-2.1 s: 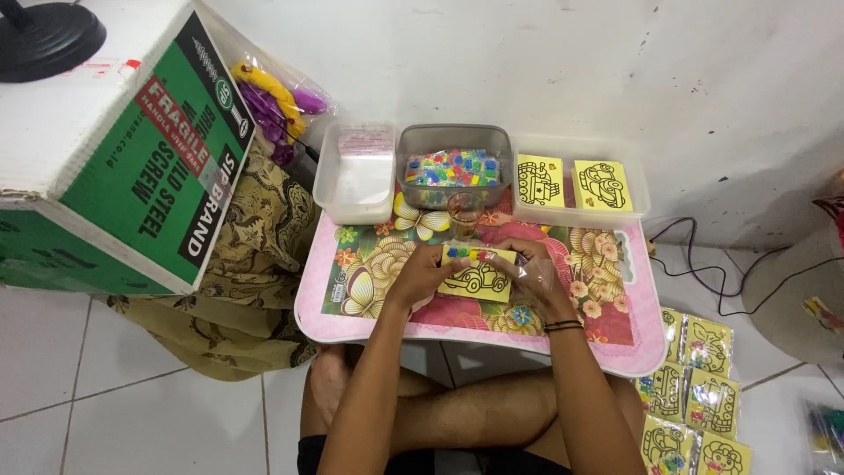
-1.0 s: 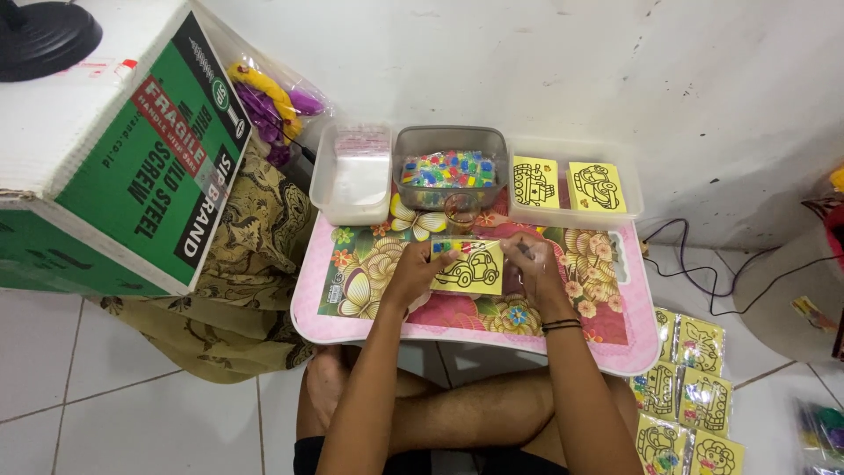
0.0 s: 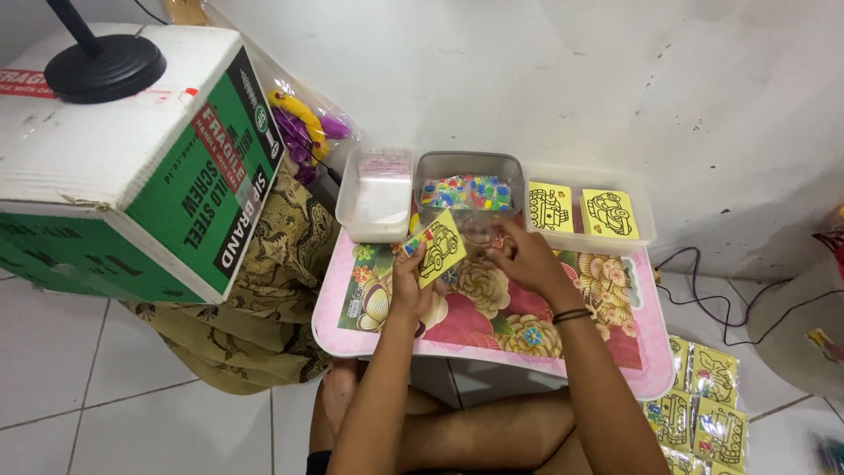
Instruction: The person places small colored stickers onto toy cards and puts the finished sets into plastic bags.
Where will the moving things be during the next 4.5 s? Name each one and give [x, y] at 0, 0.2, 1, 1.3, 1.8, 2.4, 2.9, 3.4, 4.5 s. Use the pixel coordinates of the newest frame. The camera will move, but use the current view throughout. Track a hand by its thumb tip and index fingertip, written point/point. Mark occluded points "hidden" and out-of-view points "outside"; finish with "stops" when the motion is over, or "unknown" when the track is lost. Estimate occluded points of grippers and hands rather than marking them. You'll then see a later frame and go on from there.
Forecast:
yellow car card with colored stickers in a clear plastic bag: [437, 248] [430, 246] [433, 247] [432, 248] [435, 248] [442, 252] [458, 267] [467, 271] [470, 271]
small thin wooden stick: hidden hidden hidden hidden hidden [522, 243] [546, 262] [537, 264] [554, 263]
left hand: [421, 246]/[428, 244] [412, 244]/[418, 241] [414, 245]/[421, 241] [415, 246]/[420, 240] [416, 248]/[421, 241] [424, 250]/[428, 247] [440, 256]/[440, 261] [452, 258]/[451, 269] [456, 257]/[454, 270]
right hand: [493, 257]/[490, 228] [489, 256]/[484, 242] [487, 252]/[487, 246] [487, 251]/[490, 246] [480, 245]/[494, 249] [533, 248]/[534, 250] [540, 274]/[546, 276] [540, 279]/[549, 280] [545, 271]/[557, 278]

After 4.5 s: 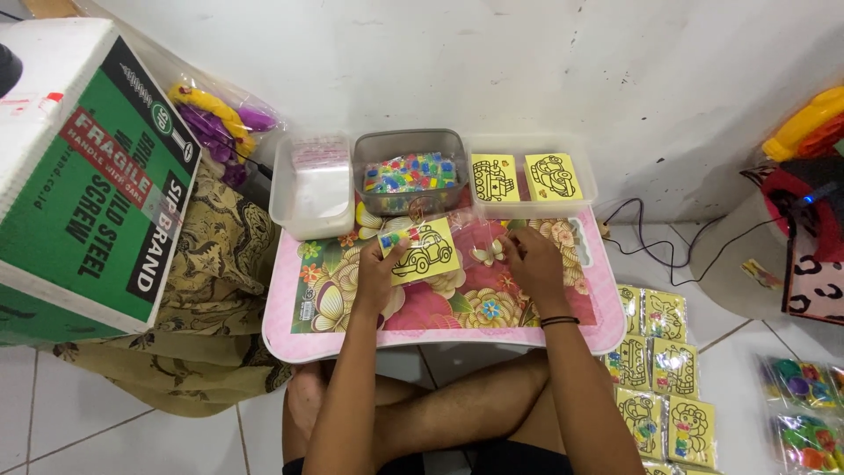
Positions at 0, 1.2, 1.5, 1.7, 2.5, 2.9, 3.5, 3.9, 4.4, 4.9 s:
small thin wooden stick: [505, 231] [531, 229] [529, 230] [529, 230] [520, 232] [518, 232] [509, 230] [506, 222] [488, 246] hidden
right hand: [497, 240]/[510, 245] [526, 235]/[525, 223] [525, 232]/[524, 225] [526, 233]/[526, 230] [520, 237]/[518, 236] [520, 235]/[520, 233] [520, 238]/[519, 237] [515, 235]/[508, 226] [494, 257]/[498, 251] [450, 255]/[451, 244]

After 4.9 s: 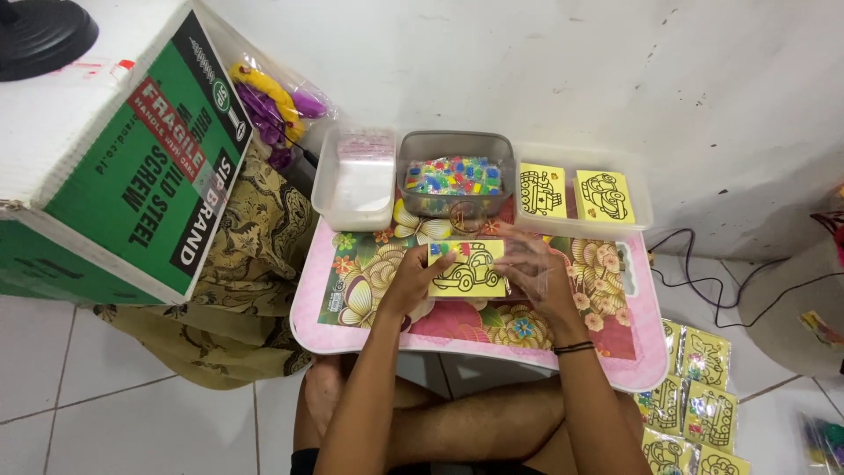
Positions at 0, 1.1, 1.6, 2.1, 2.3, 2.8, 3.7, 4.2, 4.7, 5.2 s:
yellow car card with colored stickers in a clear plastic bag: [467, 268] [467, 264] [468, 263] [469, 266] [470, 267] [470, 269] [482, 254] [499, 268] [485, 259] [477, 265]
left hand: [454, 253]/[450, 266] [461, 267]/[459, 253] [461, 264]/[460, 253] [462, 268]/[461, 255] [462, 268]/[461, 256] [462, 269]/[460, 256] [462, 263]/[463, 261] [468, 264]/[472, 247] [468, 261]/[461, 253] [481, 273]/[464, 246]
right hand: [491, 267]/[493, 256] [501, 261]/[504, 256] [498, 265]/[501, 258] [499, 273]/[492, 266] [499, 276]/[492, 265] [493, 281]/[486, 276] [521, 256]/[555, 230] [530, 247]/[564, 219] [504, 272]/[534, 220] [496, 282]/[515, 222]

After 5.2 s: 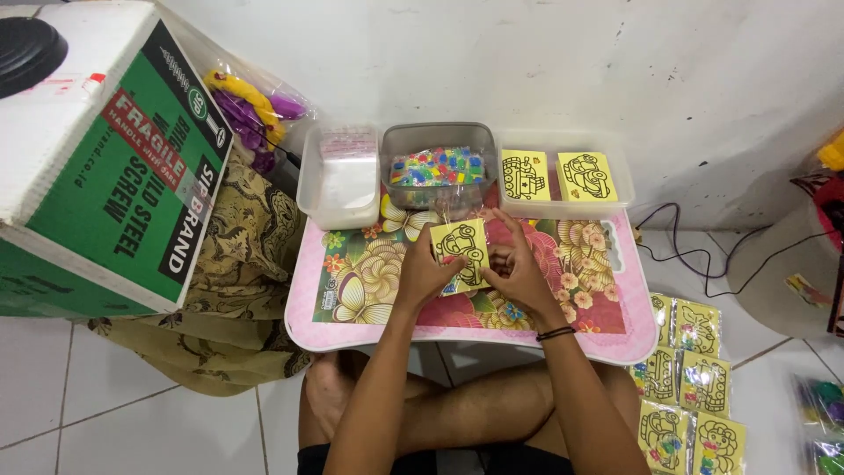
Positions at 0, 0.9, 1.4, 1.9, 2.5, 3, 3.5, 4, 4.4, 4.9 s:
yellow car card with colored stickers in a clear plastic bag: [462, 255] [462, 260] [468, 263] [468, 268] stops
left hand: [466, 262]/[447, 237] [481, 261]/[439, 228] [444, 246]/[444, 245] [445, 248]/[444, 248] [440, 246]/[443, 232] [442, 243]/[446, 241] [446, 242]/[446, 245] [443, 242]/[444, 236] [443, 248]/[452, 238] [455, 252]/[460, 246]
right hand: [482, 269]/[495, 209] [471, 266]/[483, 205] [487, 257]/[499, 203] [492, 255]/[505, 208] [488, 258]/[484, 228] [488, 256]/[484, 238] [491, 244]/[490, 245] [493, 240]/[491, 247] [491, 239]/[490, 247] [494, 239]/[493, 233]

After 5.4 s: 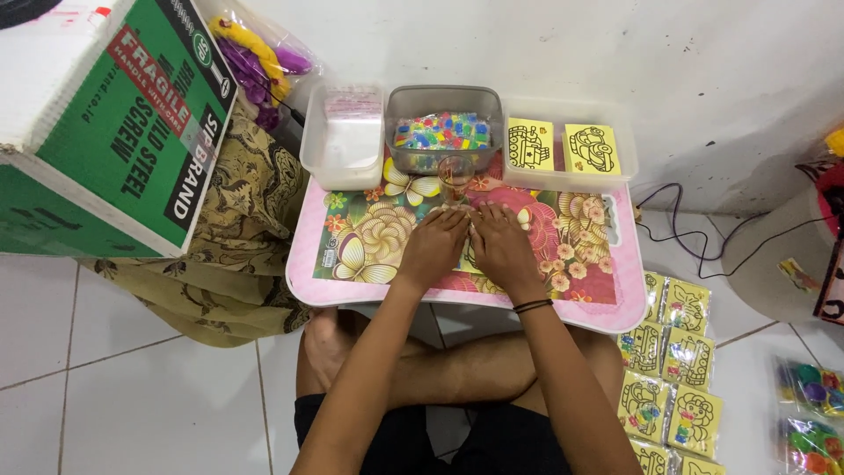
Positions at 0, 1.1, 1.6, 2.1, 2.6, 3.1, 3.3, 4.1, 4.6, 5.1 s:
left hand: [468, 231]/[471, 219] [454, 223]/[455, 213] [455, 229]/[455, 219] [455, 230]/[447, 211] [453, 230]/[456, 231] [445, 223]/[448, 237] [445, 218]/[448, 239] [445, 218]/[446, 238] [449, 222]/[448, 237] [451, 223]/[449, 236]
right hand: [471, 228]/[471, 210] [470, 238]/[476, 202] [474, 243]/[495, 191] [493, 236]/[519, 189] [495, 234]/[514, 193] [502, 228]/[513, 197] [503, 229]/[513, 198] [499, 228]/[498, 221] [504, 224]/[502, 230] [504, 224]/[504, 230]

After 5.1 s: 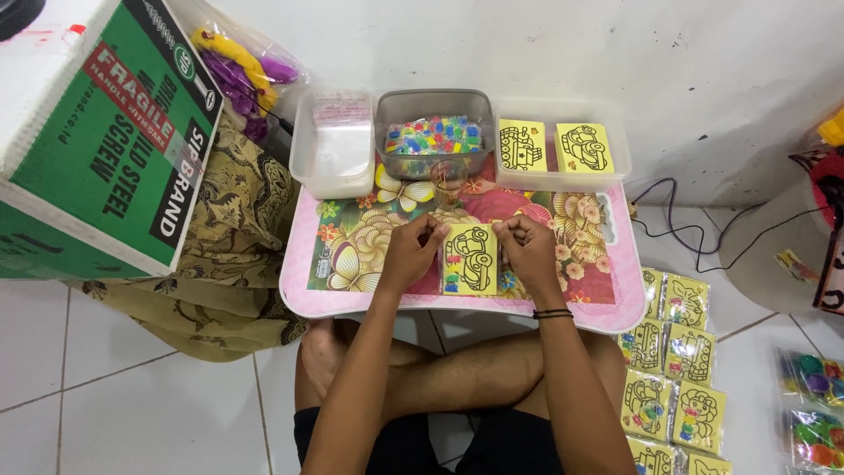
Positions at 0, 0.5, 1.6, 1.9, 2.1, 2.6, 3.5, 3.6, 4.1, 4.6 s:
yellow car card with colored stickers in a clear plastic bag: [470, 259] [468, 259] [467, 246] [472, 242] [479, 237] [556, 252] [767, 394] [761, 406] [722, 460] [710, 461]
right hand: [498, 225]/[498, 231] [494, 229]/[492, 229] [492, 233]/[495, 234] [497, 226]/[498, 228] [504, 222]/[503, 224] [586, 238]/[583, 244] [809, 399]/[807, 396] [804, 408]/[802, 405] [755, 457]/[751, 459] [701, 450]/[740, 445]

